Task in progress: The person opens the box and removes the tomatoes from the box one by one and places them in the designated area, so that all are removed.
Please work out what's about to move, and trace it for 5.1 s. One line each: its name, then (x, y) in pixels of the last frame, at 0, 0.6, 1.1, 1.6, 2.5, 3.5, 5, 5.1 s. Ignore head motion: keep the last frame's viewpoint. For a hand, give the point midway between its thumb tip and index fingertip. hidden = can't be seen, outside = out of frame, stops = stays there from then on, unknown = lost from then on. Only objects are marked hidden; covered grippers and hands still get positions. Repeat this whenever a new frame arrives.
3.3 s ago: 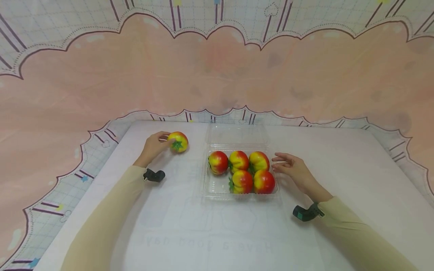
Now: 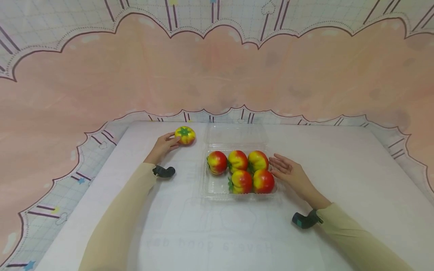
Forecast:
red and yellow tomato: (217, 162) (217, 162) (217, 162) (217, 162) (217, 162) (218, 163) (219, 173) (219, 173)
left hand: (174, 135) (174, 135) (168, 136) (169, 136) (199, 158) (211, 160) (216, 167) (216, 167)

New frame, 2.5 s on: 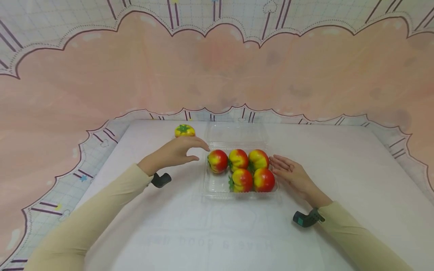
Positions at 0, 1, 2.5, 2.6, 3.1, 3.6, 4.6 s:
red and yellow tomato: (218, 161) (218, 162) (220, 171) (220, 172) (219, 176) stops
left hand: (199, 157) (212, 159) (217, 165) (217, 166) (214, 167) (215, 169) (215, 171)

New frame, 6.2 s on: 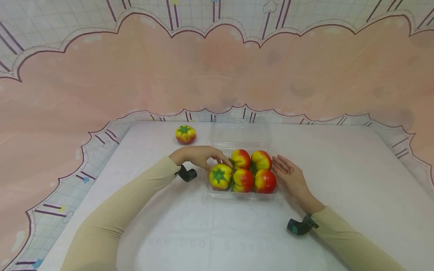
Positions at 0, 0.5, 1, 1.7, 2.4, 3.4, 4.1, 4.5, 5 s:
red and yellow tomato: (220, 177) (221, 179) (221, 179) (222, 180) (222, 180) (223, 173) (224, 171) (223, 168) (221, 162)
left hand: (217, 170) (218, 172) (219, 174) (219, 175) (218, 176) (219, 170) (219, 170) (217, 167) (215, 161)

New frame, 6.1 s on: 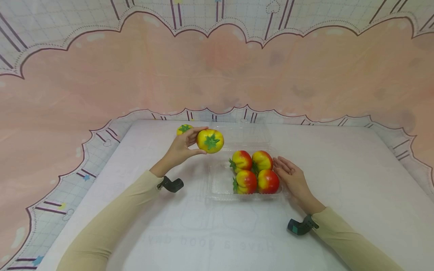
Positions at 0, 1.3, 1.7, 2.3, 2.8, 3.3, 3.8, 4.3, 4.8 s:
red and yellow tomato: (210, 141) (177, 124) (169, 127) (164, 130) (164, 135) stops
left hand: (203, 141) (170, 125) (162, 128) (157, 131) (155, 135) stops

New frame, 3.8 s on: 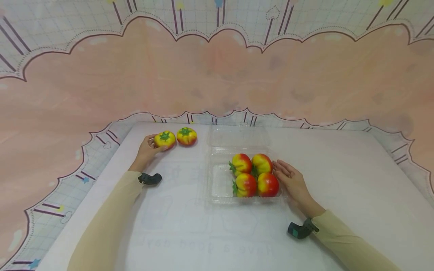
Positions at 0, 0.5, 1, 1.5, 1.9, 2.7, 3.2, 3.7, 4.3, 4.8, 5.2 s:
left hand: (157, 141) (156, 140) (155, 139) (149, 132) (156, 129) (205, 155) (225, 166) (235, 178) (242, 178) (242, 186) (240, 186)

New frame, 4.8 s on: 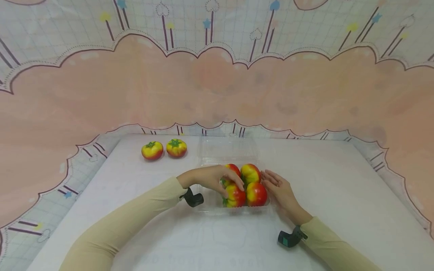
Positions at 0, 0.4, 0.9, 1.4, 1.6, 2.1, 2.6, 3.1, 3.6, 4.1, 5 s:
left hand: (232, 194) (230, 194) (229, 194) (229, 193) (228, 193) (226, 191) (224, 189) (224, 190) (227, 191) stops

